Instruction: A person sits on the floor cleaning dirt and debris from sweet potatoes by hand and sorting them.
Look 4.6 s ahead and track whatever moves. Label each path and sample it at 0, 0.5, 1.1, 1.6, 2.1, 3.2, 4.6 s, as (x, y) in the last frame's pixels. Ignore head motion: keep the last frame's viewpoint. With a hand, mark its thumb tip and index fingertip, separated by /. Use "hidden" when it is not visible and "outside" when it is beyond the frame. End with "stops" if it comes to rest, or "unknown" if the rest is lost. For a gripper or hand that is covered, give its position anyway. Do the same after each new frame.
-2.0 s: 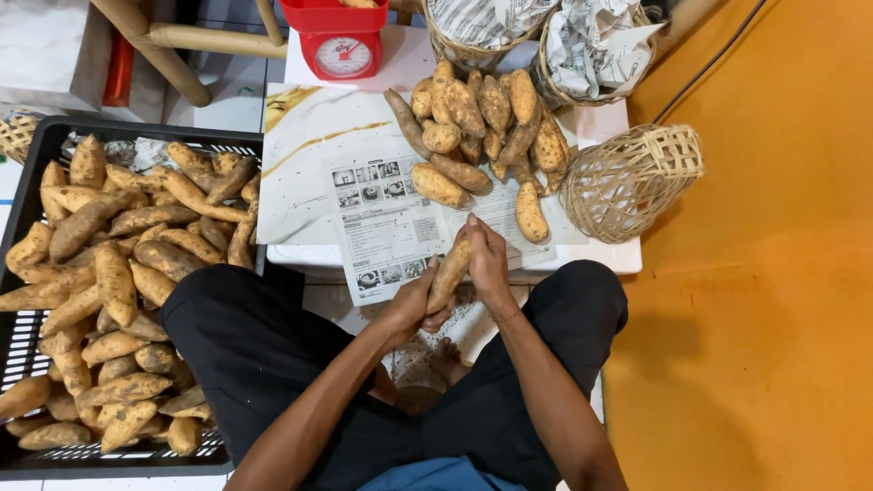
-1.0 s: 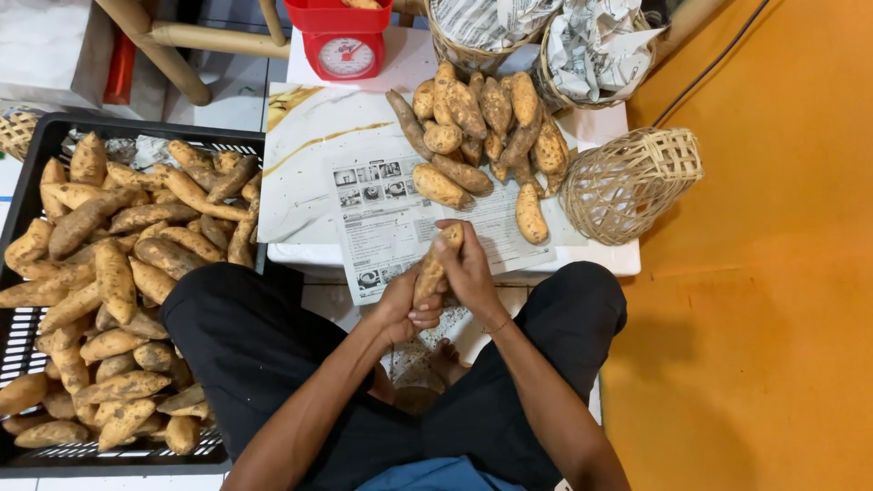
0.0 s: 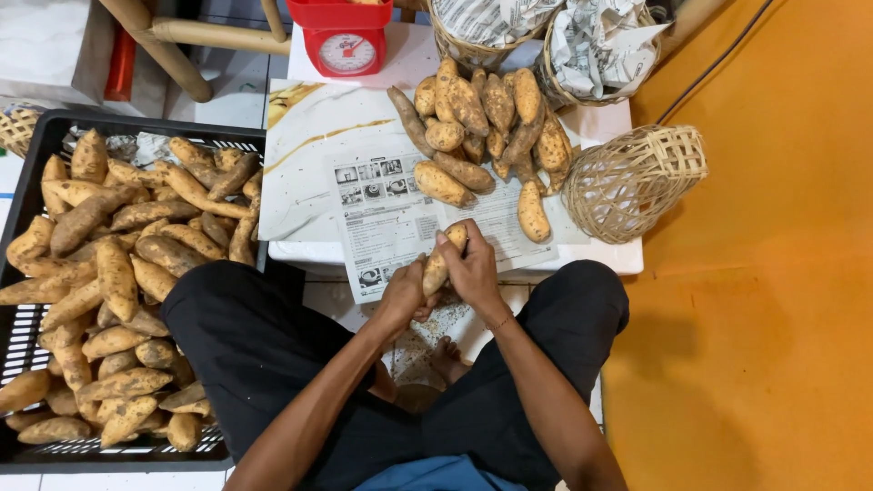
right hand: (435, 235)/(440, 241) (423, 250)/(436, 217) (456, 226)/(447, 233) (475, 220)/(451, 247) (431, 241)/(442, 222) (478, 217)/(466, 218) (419, 265)/(431, 229)

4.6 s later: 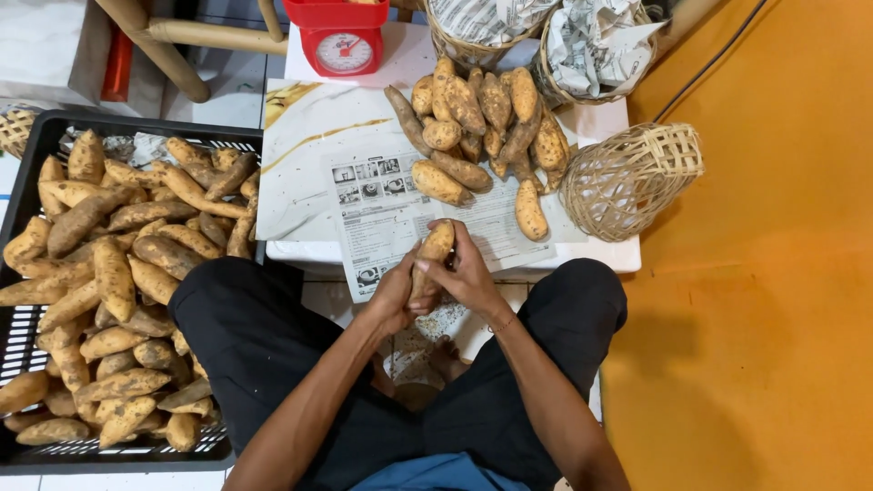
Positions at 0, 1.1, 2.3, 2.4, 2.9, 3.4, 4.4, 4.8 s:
left hand: (418, 242)/(437, 268) (410, 245)/(430, 276) (410, 238)/(433, 264) (407, 241)/(429, 263) (438, 251)/(447, 264) (421, 241)/(442, 286) (433, 249)/(446, 278) (417, 242)/(441, 283)
right hand: (414, 262)/(425, 226) (442, 228)/(441, 231) (410, 254)/(425, 211) (409, 259)/(427, 211) (466, 220)/(444, 239) (443, 231)/(440, 229) (464, 217)/(448, 240) (425, 244)/(435, 224)

